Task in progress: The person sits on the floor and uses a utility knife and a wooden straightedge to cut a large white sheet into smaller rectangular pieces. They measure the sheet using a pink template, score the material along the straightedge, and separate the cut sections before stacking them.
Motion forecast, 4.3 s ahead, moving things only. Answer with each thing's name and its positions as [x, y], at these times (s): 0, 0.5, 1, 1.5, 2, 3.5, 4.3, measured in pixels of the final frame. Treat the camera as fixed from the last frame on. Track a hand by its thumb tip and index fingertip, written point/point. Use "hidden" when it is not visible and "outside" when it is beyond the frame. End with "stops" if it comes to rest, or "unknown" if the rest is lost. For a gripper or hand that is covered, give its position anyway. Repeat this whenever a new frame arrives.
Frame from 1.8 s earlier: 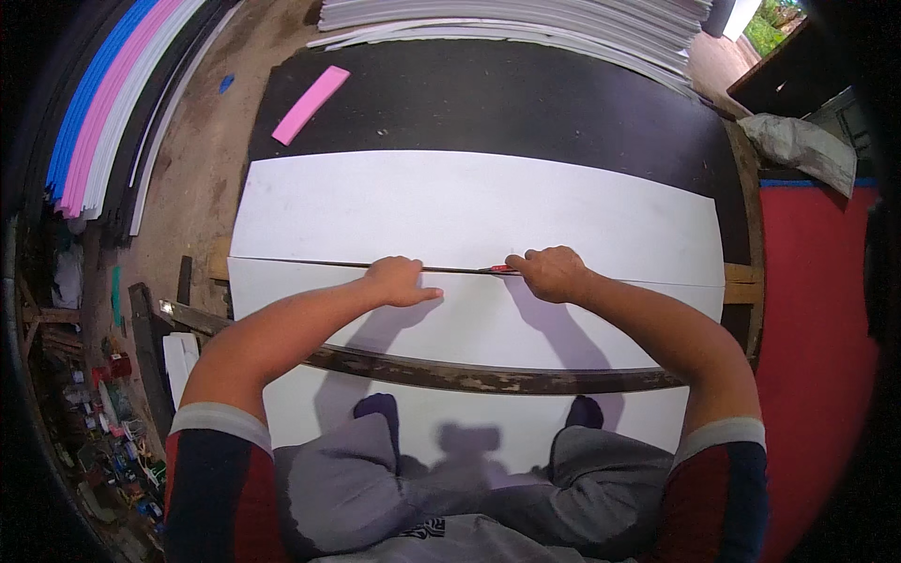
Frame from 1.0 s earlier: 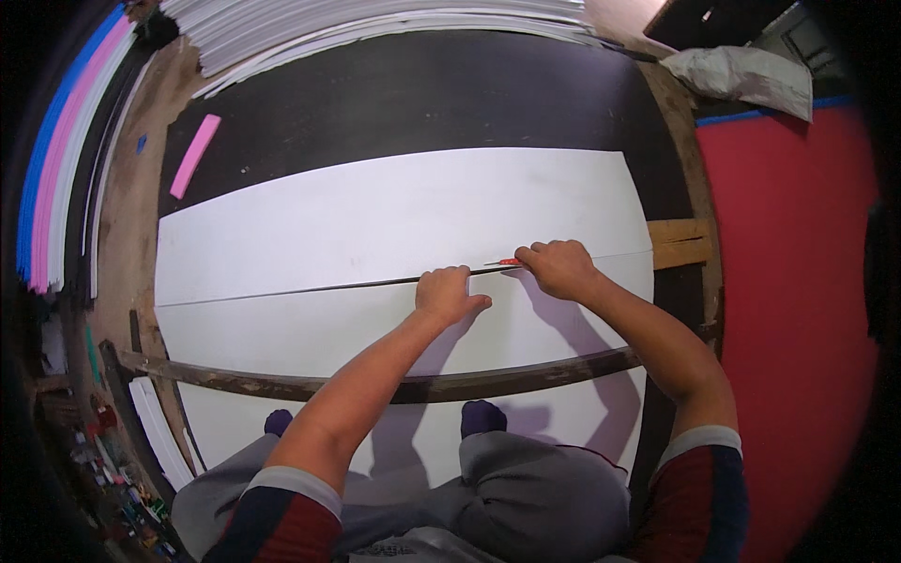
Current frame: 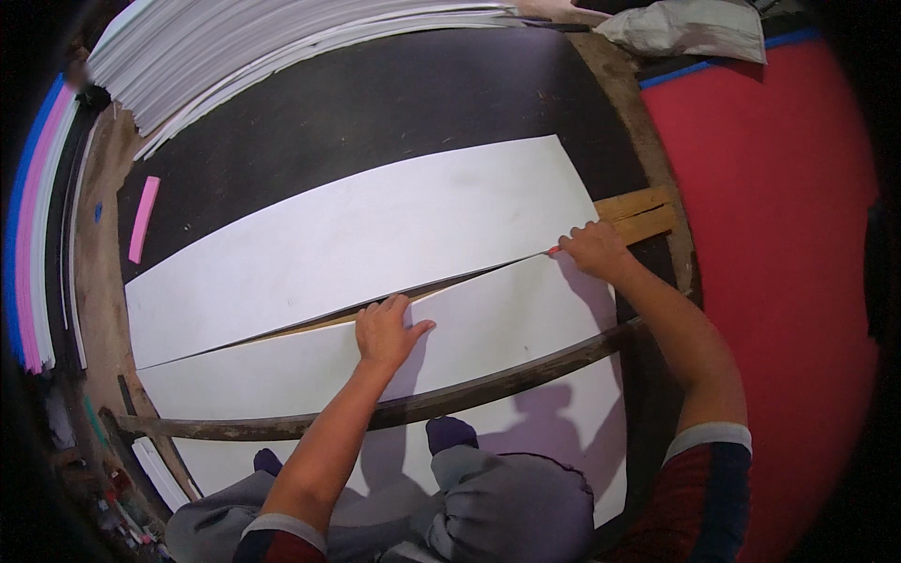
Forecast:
red utility knife: [556, 251] [597, 237] [532, 288] [455, 342] [390, 376] [390, 376] hidden
long white foam strip: [366, 236] [366, 236] [366, 236] [366, 236] [317, 245] [297, 251] hidden
left hand: [431, 326]/[405, 311] [428, 326]/[399, 312] [433, 324]/[406, 308] [354, 319]/[342, 303] [296, 318]/[268, 294] [229, 314]/[240, 297] unknown
right hand: [579, 251]/[569, 245] [597, 239]/[607, 235] [650, 228]/[649, 222] [470, 354]/[469, 332] [396, 290]/[383, 271] [441, 225]/[415, 214] unknown

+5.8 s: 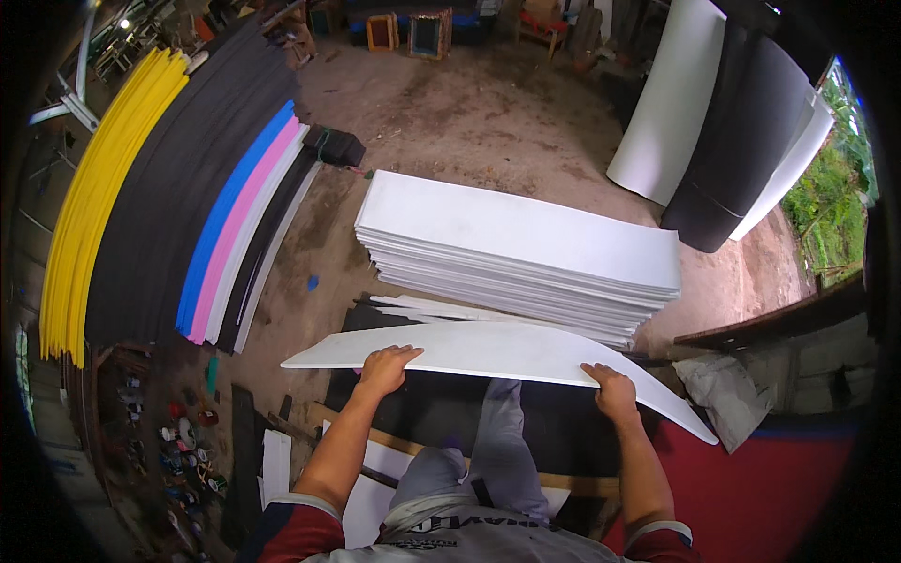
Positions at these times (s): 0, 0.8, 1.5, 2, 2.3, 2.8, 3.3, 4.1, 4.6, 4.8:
long white foam strip: [500, 349] [506, 172] [497, 205] [504, 199] [495, 197] [483, 192] [464, 194] [425, 234] stops
left hand: [397, 365]/[419, 348] [426, 243]/[448, 221] [449, 271]/[456, 249] [455, 276]/[467, 238] [467, 281]/[472, 245] [470, 281]/[474, 244] [474, 285]/[478, 244] [479, 334]/[459, 337] [482, 410]/[471, 425] [493, 440]/[485, 455]
right hand: [600, 388]/[583, 364] [588, 253]/[572, 229] [560, 294]/[555, 267] [538, 278]/[548, 251] [512, 219]/[524, 203] [512, 222]/[522, 213] [482, 266]/[489, 244] [463, 316]/[450, 300] [462, 412]/[440, 422] [467, 437]/[449, 453]

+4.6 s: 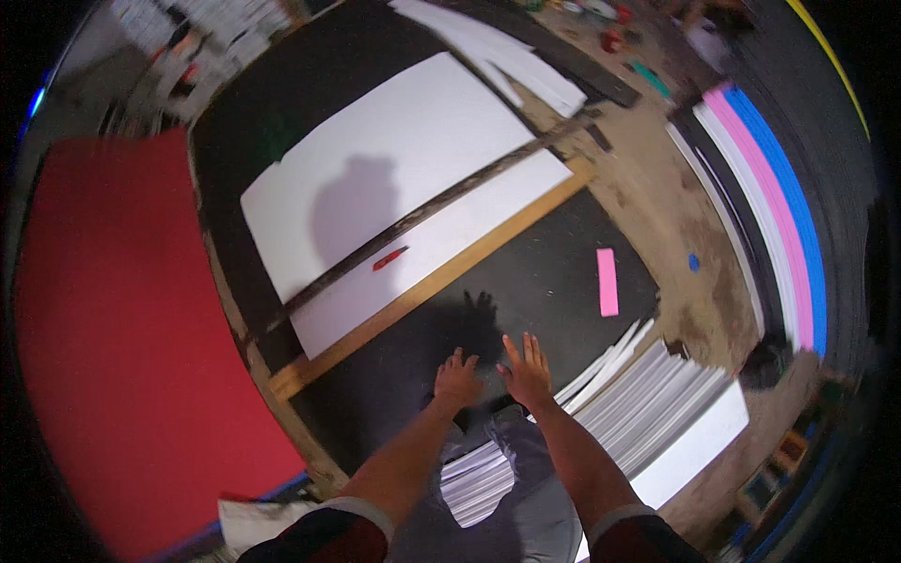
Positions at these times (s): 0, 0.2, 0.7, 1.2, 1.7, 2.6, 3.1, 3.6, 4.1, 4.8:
large white foam sheet: [387, 190] [387, 190] [387, 190] [392, 206] [398, 242] [397, 239] [410, 227] [417, 233] [421, 247] [417, 206]
dark wooden straightedge: [401, 225] [401, 225] [401, 225] [401, 225] [401, 225] [391, 189] [397, 201] stops
left hand: [483, 380]/[473, 354] [437, 361]/[424, 337] [396, 311]/[377, 290] [385, 312]/[378, 290] [412, 336]/[388, 318] [426, 315]/[390, 299] [418, 318]/[388, 299] [421, 349]/[416, 320] [430, 367]/[429, 341] [414, 297]/[385, 282]
right hand: [500, 365]/[508, 334] [463, 341]/[459, 308] [445, 273]/[430, 248] [463, 258]/[440, 249] [465, 292]/[455, 271] [416, 192]/[405, 180] [457, 273]/[453, 254] [497, 289]/[474, 276] [510, 309]/[488, 296] [432, 229]/[427, 202]

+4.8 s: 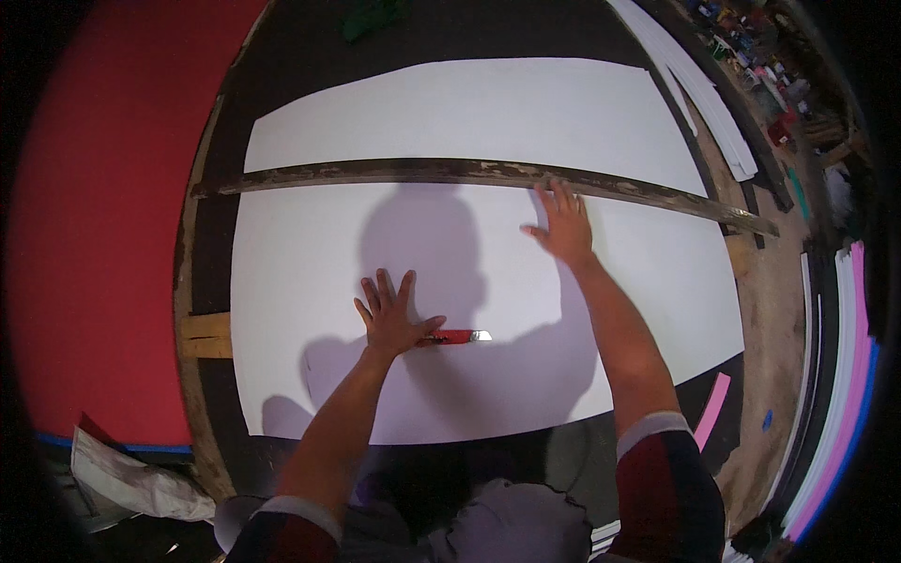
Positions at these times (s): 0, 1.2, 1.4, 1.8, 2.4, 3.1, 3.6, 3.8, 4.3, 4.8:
pink rectangular template: [712, 410] [712, 410] [712, 410] [704, 418] [658, 328] [332, 287] [257, 378] [254, 385] stops
left hand: [443, 322]/[407, 274] [568, 361]/[583, 319] [600, 405]/[625, 378] [627, 418]/[648, 395] [617, 269]/[609, 266] [308, 310]/[307, 310] [278, 404]/[278, 401] [283, 412]/[281, 409] stops
right hand: [525, 228]/[538, 183] [588, 324]/[613, 304] [640, 383]/[664, 380] [667, 427]/[688, 432] [650, 358]/[677, 345] [401, 231]/[406, 201] [290, 345]/[275, 312] [284, 353]/[269, 319] stops

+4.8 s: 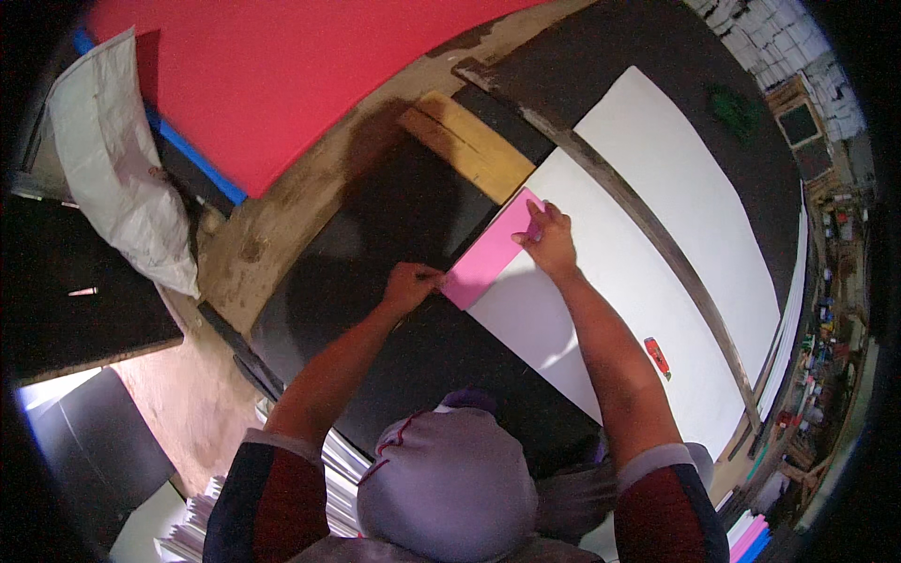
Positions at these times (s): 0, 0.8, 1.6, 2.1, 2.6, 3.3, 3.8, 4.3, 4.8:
red utility knife: [657, 356] [657, 356] [623, 278] [551, 195] [546, 194] [606, 244] [729, 317] [679, 451] [679, 487]
pink rectangular template: [493, 251] [491, 247] [501, 247] [514, 242] [513, 241] [521, 256] [678, 289] [686, 408] [696, 453]
left hand: [446, 279]/[437, 276] [505, 207]/[482, 220] [515, 205]/[490, 212] [521, 210]/[497, 218] [519, 210]/[496, 217] [539, 268]/[528, 222] [664, 302]/[661, 260] [659, 372]/[684, 354] [663, 396]/[680, 400]
right hand: [513, 239]/[531, 201] [544, 254]/[568, 231] [608, 286]/[622, 273] [558, 214]/[545, 191] [547, 213]/[535, 187] [598, 255]/[603, 253] [696, 302]/[691, 307] [670, 440]/[659, 446] [673, 480]/[661, 484]

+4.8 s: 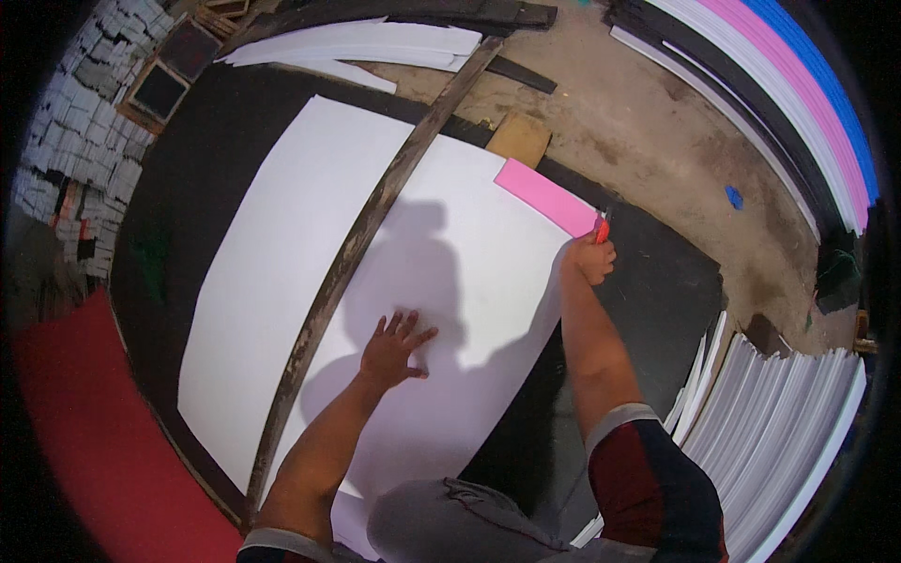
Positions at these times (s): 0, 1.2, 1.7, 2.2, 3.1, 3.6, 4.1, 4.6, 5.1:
red utility knife: [602, 229] [580, 255] [580, 250] [593, 241] [514, 219] [500, 162] [498, 163] [512, 227] [587, 334]
pink rectangular template: [546, 197] [546, 207] [549, 208] [556, 197] [547, 197] [552, 196] [551, 197] [534, 216] [596, 298]
left hand: [423, 378]/[434, 329] [494, 218]/[523, 200] [490, 216]/[514, 203] [504, 204]/[528, 196] [519, 196]/[535, 188] [522, 194]/[544, 189] [523, 197]/[544, 189] [494, 221]/[514, 210] [471, 255]/[505, 222]
right hand: [593, 233]/[602, 247] [564, 268]/[581, 275] [563, 266]/[576, 274] [581, 257]/[589, 264] [512, 241]/[532, 238] [476, 207]/[503, 183] [475, 202]/[502, 184] [499, 237]/[513, 249] [590, 314]/[583, 317]

